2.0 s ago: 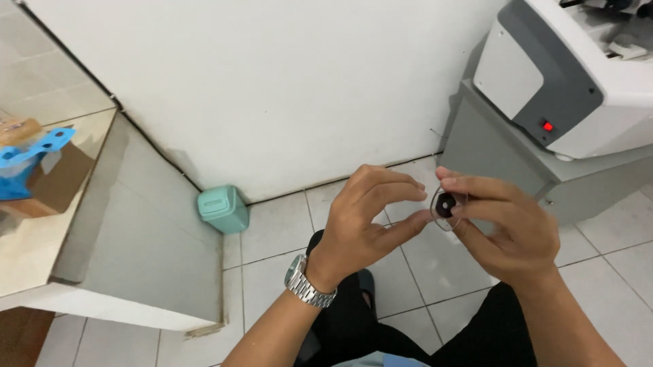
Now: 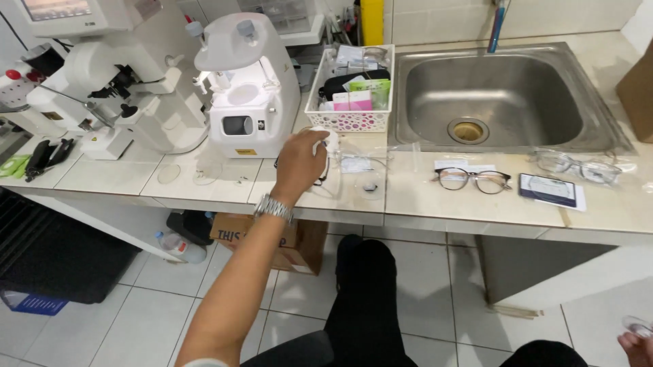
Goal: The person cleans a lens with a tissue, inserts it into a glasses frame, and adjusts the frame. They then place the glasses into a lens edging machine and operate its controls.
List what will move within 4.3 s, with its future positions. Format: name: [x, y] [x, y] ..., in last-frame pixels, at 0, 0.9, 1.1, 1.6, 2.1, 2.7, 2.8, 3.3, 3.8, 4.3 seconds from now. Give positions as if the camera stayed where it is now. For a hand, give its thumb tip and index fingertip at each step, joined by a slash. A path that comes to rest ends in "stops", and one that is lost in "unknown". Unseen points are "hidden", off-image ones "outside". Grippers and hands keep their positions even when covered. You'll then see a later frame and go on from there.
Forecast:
clear lens with blocking pad: [639, 328] [379, 166] [371, 167] [350, 171] [356, 173] [327, 174] [315, 168] [313, 172] [317, 170] [315, 186]
white tissue: [330, 143] [350, 152] [344, 167] [325, 158] [328, 168] [339, 161] [349, 165] [322, 163] [315, 193] [319, 187]
left hand: [323, 147]/[331, 135] [340, 139]/[352, 134] [342, 162]/[355, 153] [333, 169]/[336, 160] [338, 177]/[333, 157] [326, 179]/[322, 167] [320, 177]/[316, 167] [320, 180]/[316, 166] [316, 178]/[317, 166] [314, 194]/[315, 184]
right hand: [635, 314]/[640, 315] [385, 172]/[383, 164] [372, 170]/[367, 165] [357, 173]/[355, 166] [363, 179]/[366, 173] [349, 179]/[348, 168] [362, 175]/[363, 159] [333, 172]/[334, 156] [321, 204]/[324, 201] [329, 193]/[329, 183]

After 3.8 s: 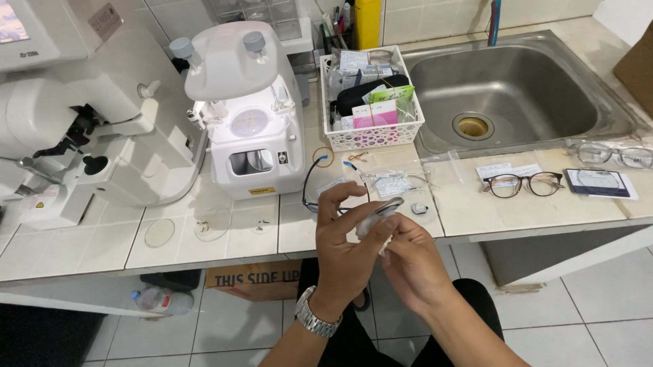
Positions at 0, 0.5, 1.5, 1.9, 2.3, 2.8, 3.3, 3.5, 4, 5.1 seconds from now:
clear lens with blocking pad: [387, 208] [385, 227] [337, 209] [341, 201] [382, 189] [382, 202] [383, 222] [381, 230] [383, 236] [373, 232]
white tissue: [373, 230] [392, 229] [456, 148] [383, 156] stops
dark glasses frame with blue temple tips: [319, 201] [319, 201] [319, 201] [319, 201] [341, 202] [352, 198] [360, 218] [360, 226] [362, 233] [360, 233]
left hand: [390, 218]/[386, 204] [387, 237]/[385, 224] [341, 215]/[338, 210] [353, 206]/[346, 198] [357, 213]/[353, 183] [352, 207]/[359, 192] [364, 233]/[368, 228] [362, 239]/[366, 235] [363, 245]/[367, 245] [353, 243]/[361, 246]
right hand: [378, 240]/[385, 238] [402, 232]/[397, 219] [461, 148]/[460, 139] [388, 160]/[379, 144] [391, 185]/[385, 179] [394, 201]/[391, 188] [397, 218]/[396, 202] [394, 223]/[389, 211] [393, 225]/[389, 218] [386, 227]/[379, 220]

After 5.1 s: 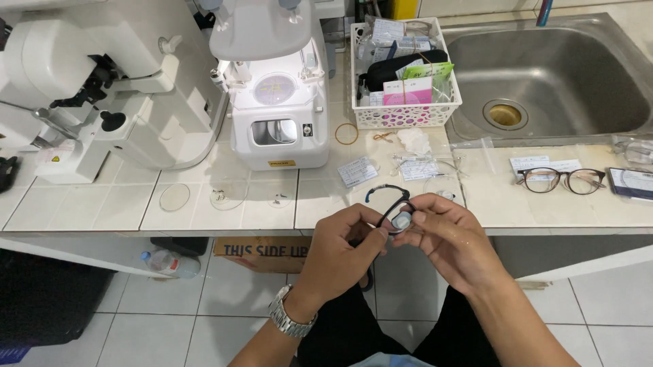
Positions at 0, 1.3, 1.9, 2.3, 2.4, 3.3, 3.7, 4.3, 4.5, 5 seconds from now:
dark glasses frame with blue temple tips: [386, 218] [387, 220] [390, 219] [390, 220] [389, 220] [393, 228] [394, 233] [397, 229] stops
left hand: [382, 229]/[390, 233] [384, 233]/[391, 235] [386, 236]/[392, 232] [387, 232]/[391, 234] [387, 232]/[391, 234] [388, 234]/[381, 231] [392, 238]/[388, 234] [395, 234]/[393, 226] [391, 235]/[393, 226] [389, 241]/[391, 236]
right hand: [416, 215]/[408, 206] [419, 222]/[412, 212] [417, 220]/[414, 215] [420, 220]/[416, 217] [420, 220]/[417, 219] [407, 240]/[416, 215] [405, 247]/[420, 218] [411, 241]/[424, 210] [420, 239]/[425, 215] [426, 230]/[422, 227]

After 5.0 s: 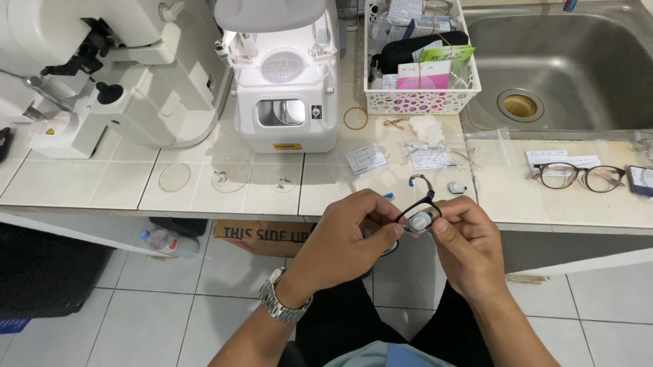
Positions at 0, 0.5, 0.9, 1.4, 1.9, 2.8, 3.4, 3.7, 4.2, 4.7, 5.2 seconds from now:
right hand: [437, 221]/[433, 217] [437, 212]/[422, 209] [437, 211]/[425, 208] [439, 212]/[433, 209] [439, 198]/[427, 207] [444, 202]/[432, 205] [420, 228]/[430, 197] [420, 229]/[435, 194] [419, 224]/[425, 197] [434, 200]/[424, 201] [438, 199]/[436, 198]

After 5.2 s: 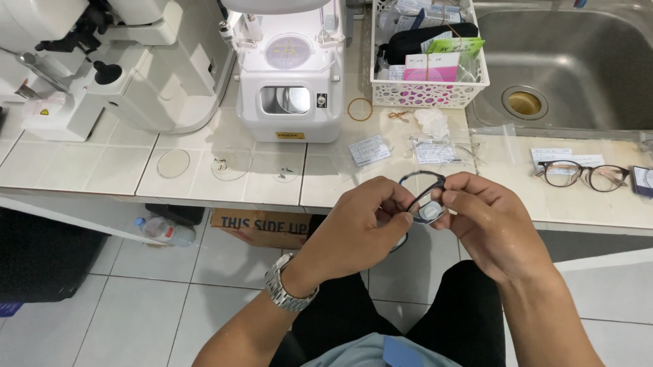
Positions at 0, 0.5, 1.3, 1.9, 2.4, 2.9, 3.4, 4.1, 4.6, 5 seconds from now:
clear lens with blocking pad: [430, 209] [432, 210] [433, 206] [431, 204] [427, 201] [425, 202] [425, 193] [429, 190] [435, 196] [434, 195]
left hand: [408, 215]/[410, 214] [410, 213]/[414, 215] [412, 212]/[414, 212] [410, 213]/[411, 211] [405, 209]/[406, 204] [407, 212]/[406, 211] [403, 205]/[405, 202] [412, 201]/[408, 198] [415, 205]/[415, 201] [414, 205]/[417, 201]
right hand: [443, 196]/[441, 194] [445, 197]/[444, 196] [447, 188]/[446, 192] [448, 198]/[447, 196] [444, 204]/[442, 196] [441, 197]/[442, 196] [431, 205]/[426, 200] [424, 207]/[438, 189] [433, 214]/[444, 198] [430, 217]/[443, 201]

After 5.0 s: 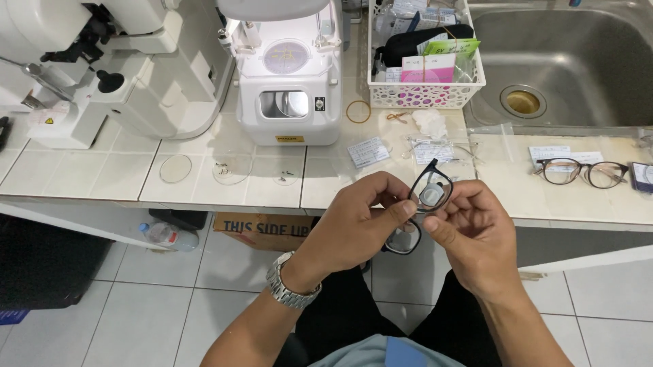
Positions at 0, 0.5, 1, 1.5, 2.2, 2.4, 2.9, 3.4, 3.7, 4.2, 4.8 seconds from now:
clear lens with blocking pad: [432, 193] [434, 199] [428, 198] [430, 208] [439, 211] [441, 212] [439, 213] [446, 206] [442, 206] [447, 213] [449, 212]
dark glasses frame with blue temple tips: [419, 207] [421, 209] [419, 202] [419, 198] [441, 190] [444, 189] [445, 188] [450, 183] [446, 185] [450, 189] [451, 190]
left hand: [411, 203]/[414, 199] [414, 207]/[416, 204] [408, 206]/[410, 209] [410, 211]/[407, 218] [432, 203]/[435, 208] [431, 202]/[431, 211] [433, 198]/[433, 204] [439, 192]/[440, 195] [439, 191]/[436, 193] [440, 200]/[438, 199] [445, 199]/[441, 200]
right hand: [428, 215]/[441, 199] [436, 212]/[446, 197] [438, 200]/[438, 188] [443, 199]/[441, 195] [453, 203]/[459, 200] [455, 204]/[459, 201] [451, 202]/[453, 199] [456, 196]/[457, 195] [458, 202]/[451, 191] [458, 201]/[457, 204] [461, 211]/[456, 204]

